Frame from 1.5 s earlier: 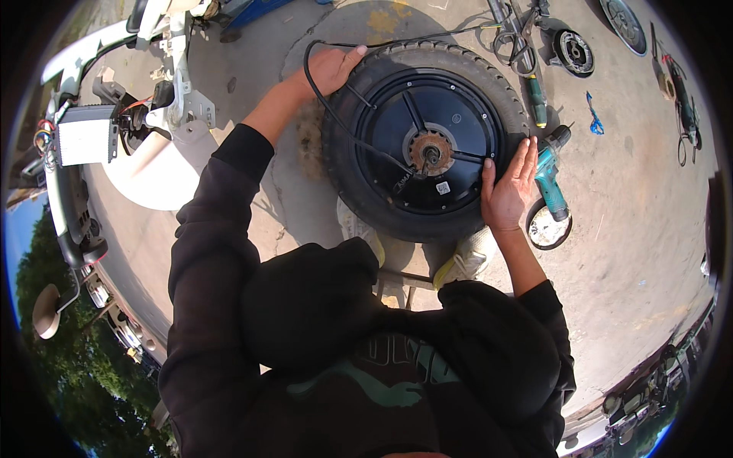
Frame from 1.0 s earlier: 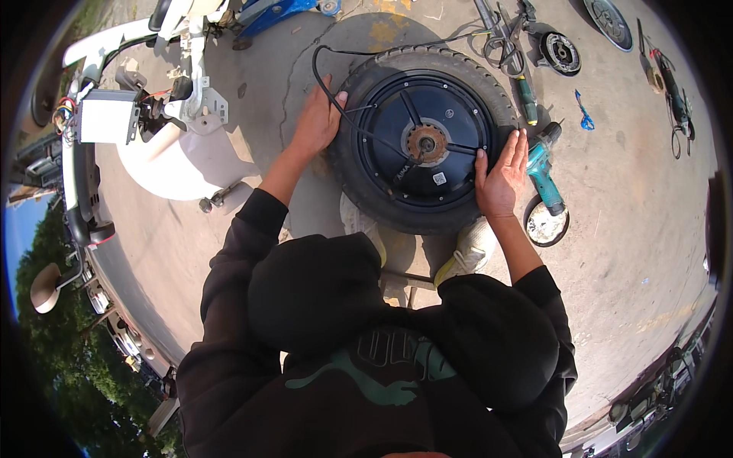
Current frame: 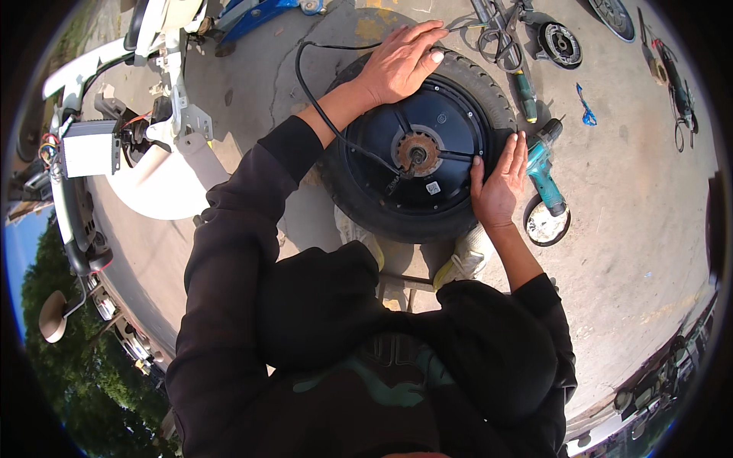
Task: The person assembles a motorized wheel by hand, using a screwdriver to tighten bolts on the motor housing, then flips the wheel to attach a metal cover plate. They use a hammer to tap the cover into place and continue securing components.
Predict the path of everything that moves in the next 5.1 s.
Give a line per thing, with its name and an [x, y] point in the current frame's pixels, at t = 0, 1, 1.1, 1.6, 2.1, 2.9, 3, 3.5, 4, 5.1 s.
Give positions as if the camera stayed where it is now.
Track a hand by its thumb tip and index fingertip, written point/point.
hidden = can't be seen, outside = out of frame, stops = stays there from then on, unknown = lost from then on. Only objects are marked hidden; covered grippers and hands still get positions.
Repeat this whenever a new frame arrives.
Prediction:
metal hex key: [371, 91] [408, 93] [411, 102] [416, 103] [389, 104] [348, 108] [350, 108] hidden hidden [351, 112]
left hand: [436, 59]/[442, 35] [367, 106]/[393, 88] [368, 110]/[399, 95] [372, 102]/[395, 91] [336, 116]/[347, 102] [352, 107]/[349, 102] [353, 108]/[351, 106] [360, 108]/[352, 107] [356, 114]/[353, 101] [323, 118]/[354, 104]

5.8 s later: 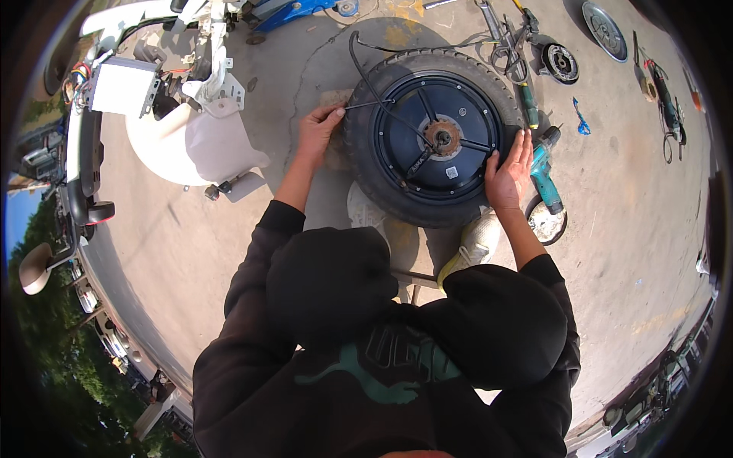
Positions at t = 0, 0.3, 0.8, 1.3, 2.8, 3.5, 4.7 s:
metal hex key: [364, 104] [367, 99] [369, 93] [375, 88] [379, 92] [385, 88] hidden
left hand: [342, 109]/[343, 104] [338, 95]/[341, 93] [345, 75]/[347, 77] [359, 59]/[364, 60] [390, 24]/[410, 38] [429, 32]/[430, 33] [367, 130]/[363, 126]
right hand: [496, 150]/[523, 128] [495, 155]/[522, 132] [495, 157]/[521, 133] [496, 157]/[521, 133] [510, 137]/[525, 119] [507, 136]/[523, 118] [503, 121]/[520, 109]

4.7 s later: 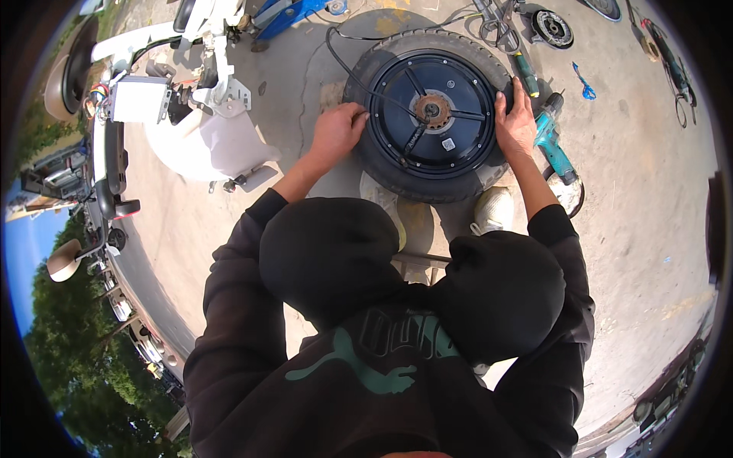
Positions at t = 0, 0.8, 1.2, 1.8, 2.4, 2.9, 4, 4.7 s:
left hand: [367, 116]/[363, 113] [374, 117]/[366, 115] [375, 118]/[368, 111] [371, 134]/[367, 112] [371, 137]/[370, 113] [375, 140]/[373, 115] [379, 110]/[374, 113] [382, 116]/[379, 120]
right hand: [499, 92]/[516, 78] [496, 93]/[513, 78] [495, 93]/[513, 78] [498, 93]/[516, 80] [500, 93]/[520, 80] [501, 97]/[521, 83] [503, 96]/[525, 78] [370, 182]/[378, 179]

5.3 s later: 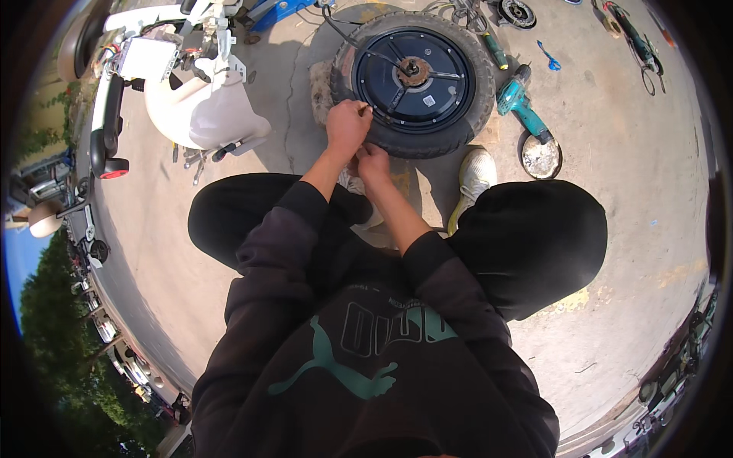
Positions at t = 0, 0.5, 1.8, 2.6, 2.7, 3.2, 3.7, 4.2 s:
metal hex key: hidden hidden hidden hidden hidden hidden outside [491, 55]
left hand: [371, 109]/[367, 107] [369, 111]/[365, 109] [367, 116]/[368, 109] [369, 120]/[374, 110] [369, 122]/[374, 112] [373, 103]/[364, 101] [382, 13]/[370, 8] [419, 83]/[401, 68]
right hand: [356, 141]/[350, 151] [354, 143]/[345, 149] [329, 138]/[331, 142] [329, 143]/[334, 137] [330, 146]/[337, 141] [342, 136]/[343, 137] [388, 10]/[388, 14] [489, 60]/[496, 72]

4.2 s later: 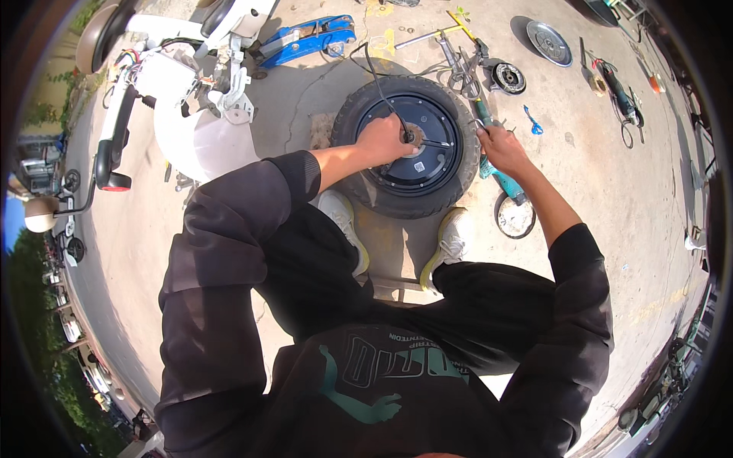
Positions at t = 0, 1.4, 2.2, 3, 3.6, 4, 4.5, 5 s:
hub motor wheel with black tire and cable: [407, 144] [407, 160] [404, 162] [393, 165] [394, 160] [398, 158] stops
metal hex key: [480, 125] hidden hidden hidden hidden hidden [477, 135] [460, 154]
left hand: [412, 148]/[397, 132] [388, 83]/[370, 101] [274, 104]/[297, 108] [321, 149]/[322, 139] [324, 152]/[325, 145] [327, 160]/[320, 160] [293, 200]/[308, 196] [305, 185]/[284, 196]
right hand: [477, 130]/[482, 140] [456, 215]/[449, 207] [508, 163]/[486, 145] [477, 132]/[467, 127] [464, 123]/[457, 122] [458, 116]/[455, 114] [465, 113]/[466, 121] [470, 144]/[473, 148]

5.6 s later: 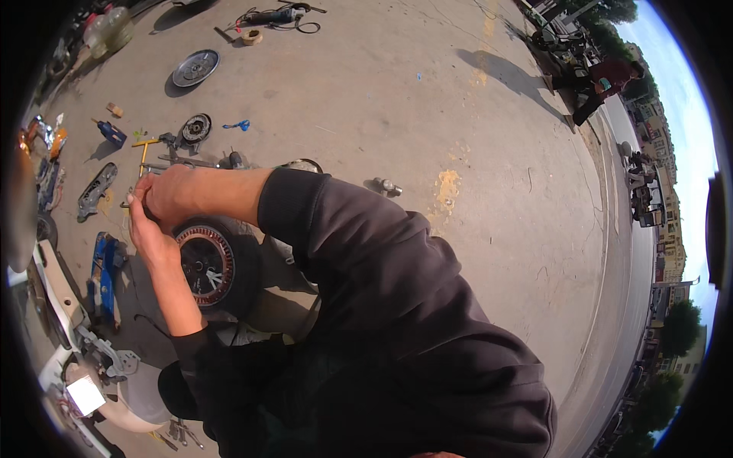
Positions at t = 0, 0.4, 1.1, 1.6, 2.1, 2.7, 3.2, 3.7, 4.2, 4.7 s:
metal hex key: [165, 246] [116, 279] [192, 314] [174, 207] [187, 215] [185, 209] hidden hidden hidden hidden
round metal motor cover plate: [196, 68] [196, 68] [196, 68] [196, 68] [193, 71] [203, 75] [137, 184] [117, 293] [89, 233] [103, 274]
left hand: [127, 197]/[143, 179] [121, 277]/[132, 279] [197, 321]/[191, 321] [176, 211]/[173, 213] [189, 221]/[185, 216] [188, 214]/[184, 214] [103, 241]/[129, 225] [95, 336]/[105, 302] [73, 276]/[85, 248] [143, 280]/[151, 258]
right hand: [174, 227]/[168, 207] [345, 88]/[340, 92] [387, 159]/[390, 159] [248, 106]/[257, 111] [214, 73]/[216, 85] [240, 75]/[240, 76] [204, 127]/[204, 128] [166, 149]/[167, 181] [139, 138]/[110, 181] [139, 265]/[127, 241]

